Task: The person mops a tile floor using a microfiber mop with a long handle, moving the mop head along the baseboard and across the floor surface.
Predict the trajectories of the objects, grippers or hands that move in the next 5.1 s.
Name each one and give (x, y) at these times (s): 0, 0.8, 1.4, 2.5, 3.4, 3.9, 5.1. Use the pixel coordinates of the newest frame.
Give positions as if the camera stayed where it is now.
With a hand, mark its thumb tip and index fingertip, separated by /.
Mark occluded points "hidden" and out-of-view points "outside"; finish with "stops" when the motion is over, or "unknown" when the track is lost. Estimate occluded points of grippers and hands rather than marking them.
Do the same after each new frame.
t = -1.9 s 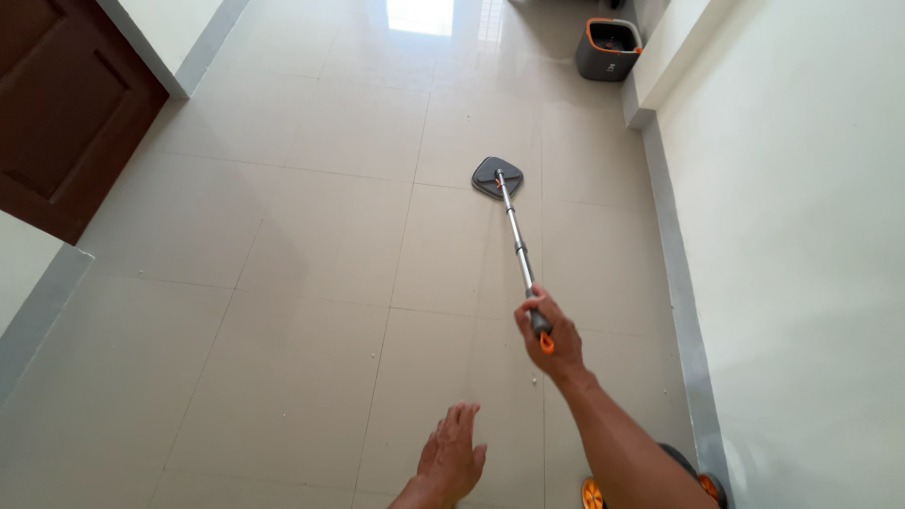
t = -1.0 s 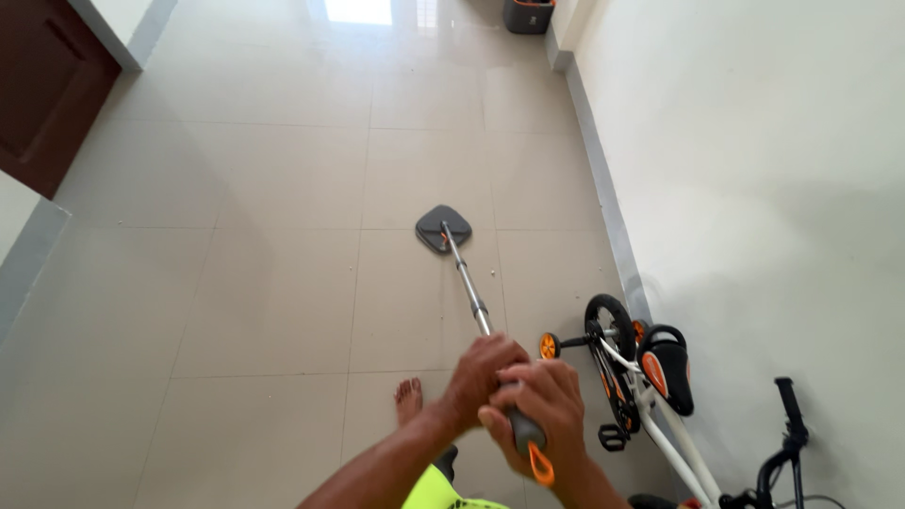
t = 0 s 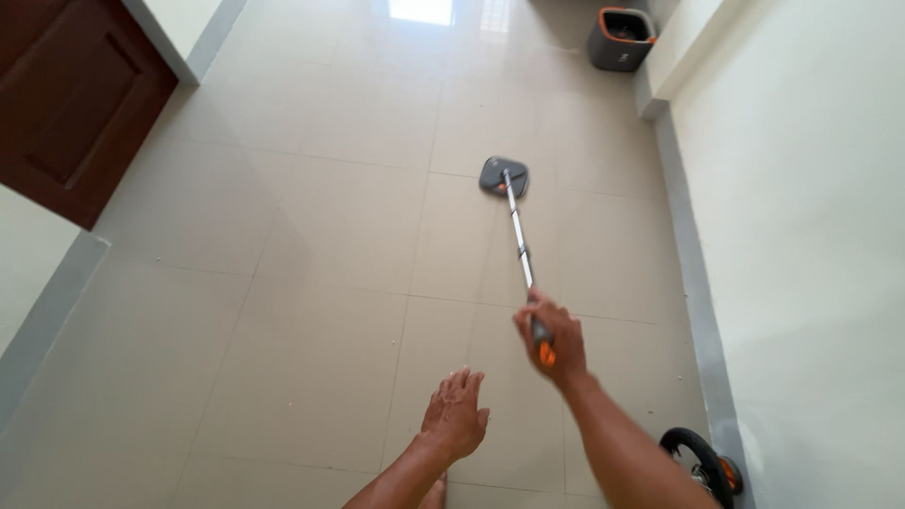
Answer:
gray flat mop with long metal handle: (523, 253) (499, 444) outside (473, 252) outside (465, 427) (434, 325)
left hand: (485, 414)/(479, 375) outside/(493, 461) outside (456, 432)/(450, 389) outside outside (416, 473)/(407, 425)
right hand: (518, 317)/(524, 317) outside outside (472, 324)/(481, 319) outside outside (423, 437)/(436, 422)

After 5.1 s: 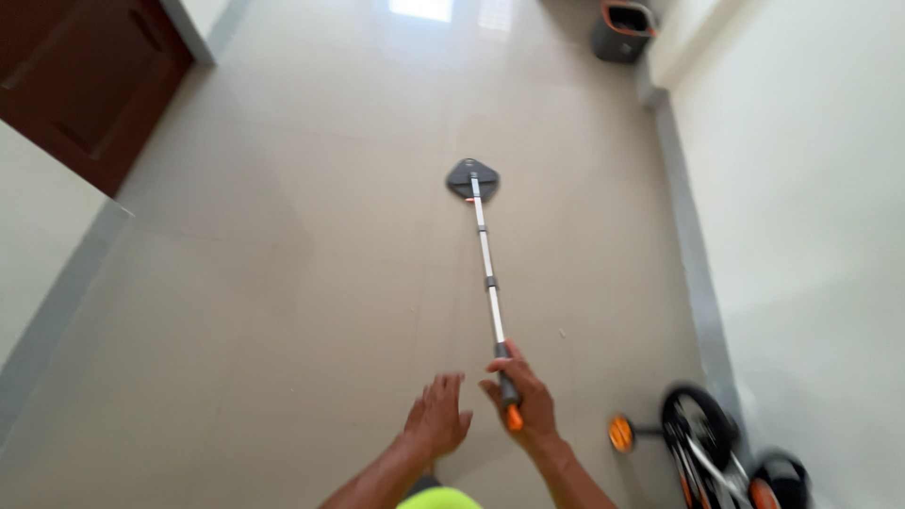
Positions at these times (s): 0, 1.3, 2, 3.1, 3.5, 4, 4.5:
gray flat mop with long metal handle: (491, 283) (504, 246) (485, 264) (473, 336) (464, 216) (452, 245) (429, 469)
left hand: (469, 417)/(459, 376) (491, 355)/(486, 307) (475, 373)/(465, 320) (505, 459)/(510, 433) (425, 376)/(417, 352) (442, 381)/(428, 335) outside
right hand: (482, 380)/(493, 367) (519, 308)/(525, 313) (483, 335)/(492, 316) (458, 456)/(460, 453) (461, 293)/(470, 275) (448, 312)/(460, 301) outside

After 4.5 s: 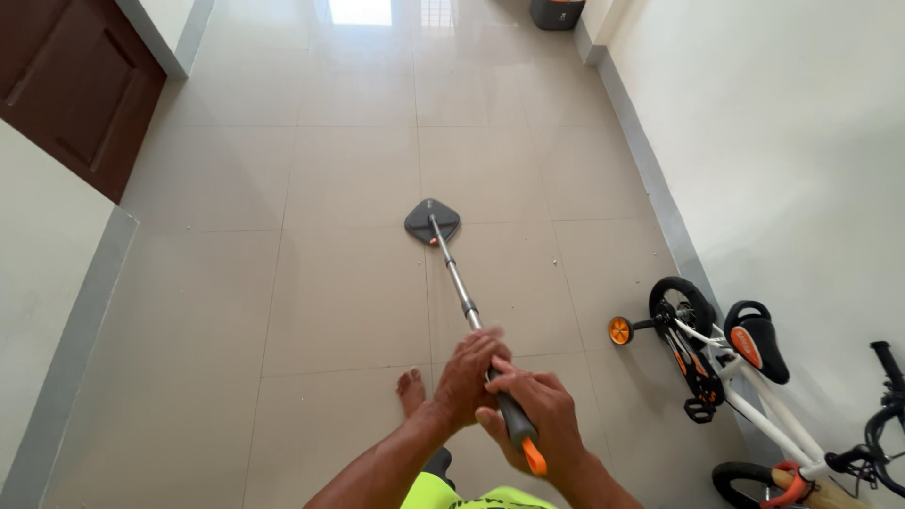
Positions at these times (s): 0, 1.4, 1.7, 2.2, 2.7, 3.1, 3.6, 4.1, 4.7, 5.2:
gray flat mop with long metal handle: (468, 308) (412, 118) (415, 179) (415, 311) (426, 282) (394, 153) (392, 118) (388, 246) (397, 294) (371, 161)
left hand: (508, 371)/(505, 359) (406, 294)/(400, 272) (422, 304)/(409, 269) (459, 375)/(454, 365) (457, 362)/(459, 358) (406, 279)/(398, 240) (381, 277)/(371, 255) (409, 334)/(413, 280) (451, 366)/(433, 370) (378, 264)/(374, 232)
right hand: (477, 414)/(494, 388) (414, 162)/(420, 158) (418, 240)/(425, 229) (405, 422)/(429, 397) (424, 374)/(447, 386) (400, 216)/(406, 216) (396, 170)/(402, 163) (385, 335)/(398, 321) (397, 383)/(418, 395) (385, 223)/(389, 223)

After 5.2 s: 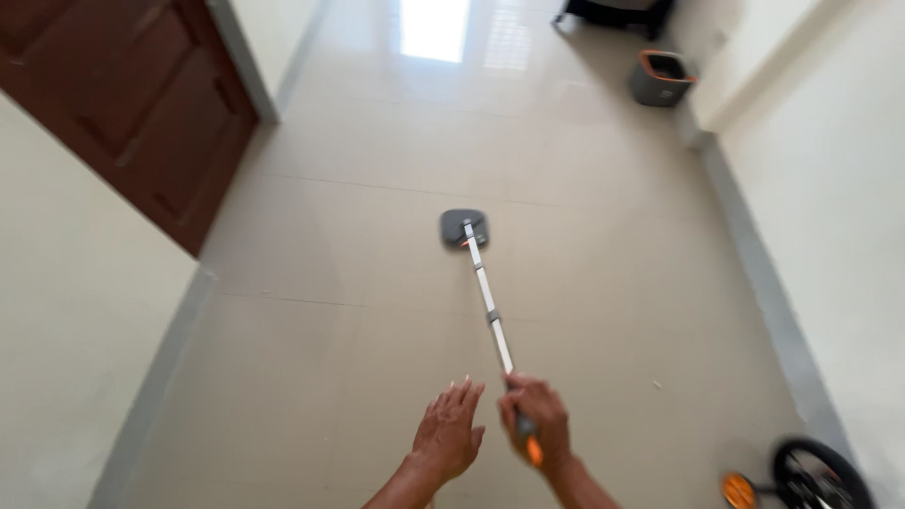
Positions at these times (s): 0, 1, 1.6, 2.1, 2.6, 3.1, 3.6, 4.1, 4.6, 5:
gray flat mop with long metal handle: (493, 317) (477, 437) outside (443, 334) (429, 241) (407, 468) outside (373, 428) (380, 238) (350, 326)
left hand: (480, 430)/(476, 383) outside/(468, 460) outside (445, 452)/(442, 398) (412, 431)/(407, 392) outside/(447, 496) outside outside/(405, 461) (331, 457)/(333, 422) (347, 477)/(338, 420)
right hand: (505, 400)/(512, 403) outside outside (454, 435)/(462, 446) (421, 315)/(430, 302) outside outside outside (382, 311)/(391, 299) (341, 432)/(358, 416)

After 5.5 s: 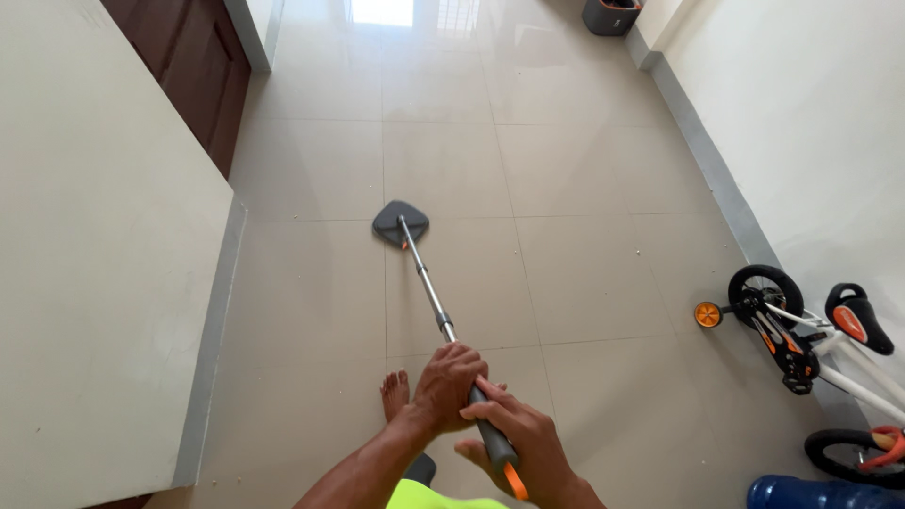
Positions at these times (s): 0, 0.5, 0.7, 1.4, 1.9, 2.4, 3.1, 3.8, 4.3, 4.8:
gray flat mop with long metal handle: (444, 321) (441, 316) (419, 245) (376, 131) (385, 233) (385, 335) (342, 171) (314, 186) (307, 326) (299, 333)
left hand: (497, 393)/(480, 382) (504, 375)/(478, 389) (468, 303)/(455, 296) (374, 283)/(366, 260) (416, 326)/(404, 270) (447, 410)/(430, 415) (340, 290)/(331, 251) (327, 309)/(312, 272) (370, 400)/(353, 387) (346, 402)/(332, 407)
right hand: (457, 446)/(472, 418) (464, 422)/(488, 434) (442, 321)/(454, 329) (383, 191)/(387, 180) (387, 338)/(400, 322) (389, 469)/(415, 473) (361, 241)/(369, 245) (319, 267)/(328, 254) (282, 462)/(311, 442) (252, 472)/(287, 463)

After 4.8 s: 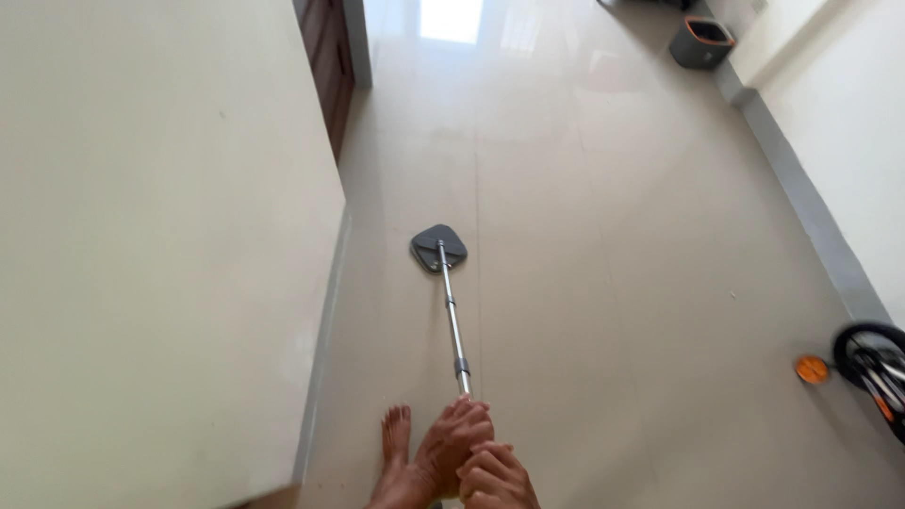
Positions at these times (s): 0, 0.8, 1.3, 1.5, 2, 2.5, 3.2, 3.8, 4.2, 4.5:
gray flat mop with long metal handle: (461, 366) (438, 163) (432, 240) (428, 294) (437, 389) (420, 271) (401, 180) (401, 367) (398, 401) (389, 336)
left hand: (496, 436)/(481, 439) (416, 338)/(408, 307) (445, 353)/(429, 314) (447, 373)/(440, 325) (490, 461)/(472, 462) (457, 337)/(456, 334) (404, 323)/(392, 293) (444, 431)/(440, 422) (463, 465)/(438, 475) (437, 400)/(419, 406)
right hand: (441, 501)/(472, 497) (435, 217)/(442, 211) (425, 323)/(434, 309) (419, 400)/(432, 387) outside (420, 350)/(439, 357) (405, 248)/(413, 244) (396, 507)/(416, 490) outside (384, 435)/(406, 448)

